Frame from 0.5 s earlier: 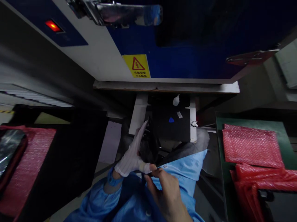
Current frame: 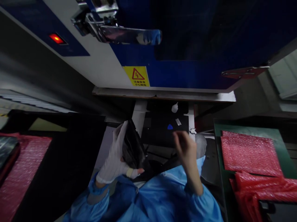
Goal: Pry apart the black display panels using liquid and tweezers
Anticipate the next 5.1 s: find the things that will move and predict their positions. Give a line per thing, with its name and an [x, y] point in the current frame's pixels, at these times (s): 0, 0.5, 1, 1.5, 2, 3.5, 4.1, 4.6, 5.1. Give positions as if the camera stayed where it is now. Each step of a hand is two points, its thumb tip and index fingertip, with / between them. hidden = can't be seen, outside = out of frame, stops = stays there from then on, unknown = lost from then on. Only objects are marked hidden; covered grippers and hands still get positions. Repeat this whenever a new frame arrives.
black display panel: [135, 151] [164, 142] [170, 137] [170, 137] [171, 137] [171, 138] [170, 138] stops
left hand: [147, 171]/[127, 121] [158, 159]/[168, 126] [173, 154]/[189, 131] [177, 155]/[187, 132] [178, 156]/[187, 132] [180, 155]/[187, 131] [179, 158]/[186, 131] [178, 158]/[185, 131] [176, 156]/[186, 129]
right hand: [172, 134]/[171, 137] [190, 124]/[190, 129] [199, 142]/[200, 150] [193, 138]/[196, 147] [193, 136]/[195, 146] [194, 143]/[193, 147] [193, 142]/[193, 148] [193, 142]/[192, 147] [203, 133]/[203, 144]

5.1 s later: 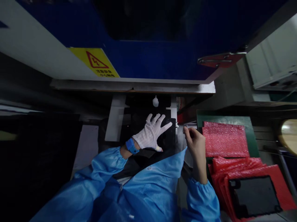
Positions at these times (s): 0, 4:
black display panel: [153, 131] [107, 182]
left hand: [160, 150]/[170, 122] [76, 186]/[97, 184]
right hand: [184, 126]/[185, 137] [122, 180]/[122, 172]

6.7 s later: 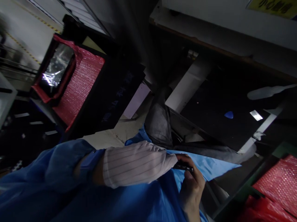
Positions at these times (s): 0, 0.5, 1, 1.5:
right hand: [183, 168]/[172, 159] [184, 168]/[168, 161] [182, 164]/[171, 156] [200, 154]/[186, 141]

